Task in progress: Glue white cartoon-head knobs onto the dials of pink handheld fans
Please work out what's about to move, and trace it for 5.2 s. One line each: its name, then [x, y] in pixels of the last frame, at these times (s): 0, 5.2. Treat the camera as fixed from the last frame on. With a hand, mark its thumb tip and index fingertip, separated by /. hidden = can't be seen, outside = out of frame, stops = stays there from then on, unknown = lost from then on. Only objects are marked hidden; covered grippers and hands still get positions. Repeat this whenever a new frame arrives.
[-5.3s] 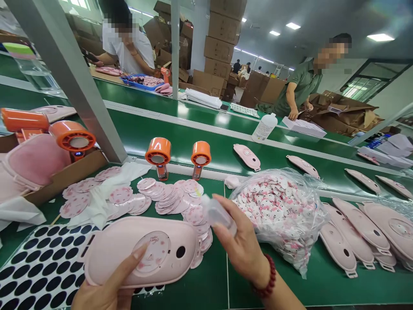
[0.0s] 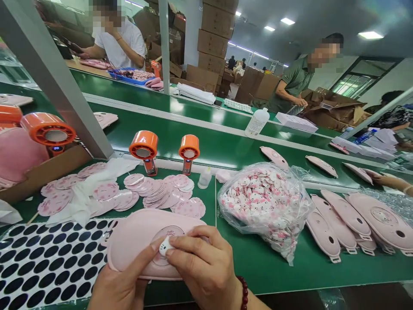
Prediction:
pink oval fan shell: [158, 244] [258, 150]
pink oval fan shell: [102, 120] [137, 234]
right hand: [178, 257]/[165, 259] [204, 186]/[206, 177]

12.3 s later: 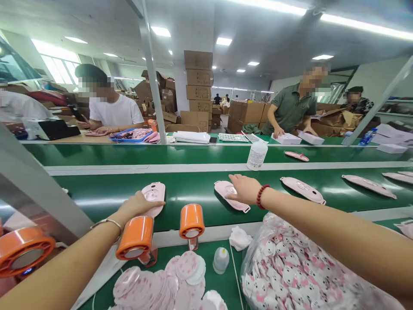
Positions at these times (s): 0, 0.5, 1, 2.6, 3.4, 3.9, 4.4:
pink oval fan shell: [231, 195] [245, 214] stops
pink oval fan shell: hidden hidden [163, 180] hidden hidden outside hidden
small clear glue bottle: [221, 259] [221, 259] [221, 259] [226, 281] outside hidden hidden
right hand: [228, 195]/[229, 183] [263, 233]/[252, 198] outside/[292, 216] [223, 288]/[240, 252] unknown

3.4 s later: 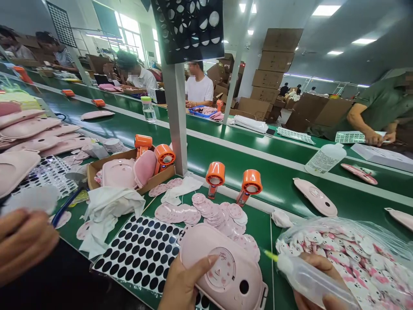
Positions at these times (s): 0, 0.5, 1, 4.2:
pink oval fan shell: hidden [223, 249] hidden [236, 246]
small clear glue bottle: [283, 251] [310, 291] [296, 286] [281, 210]

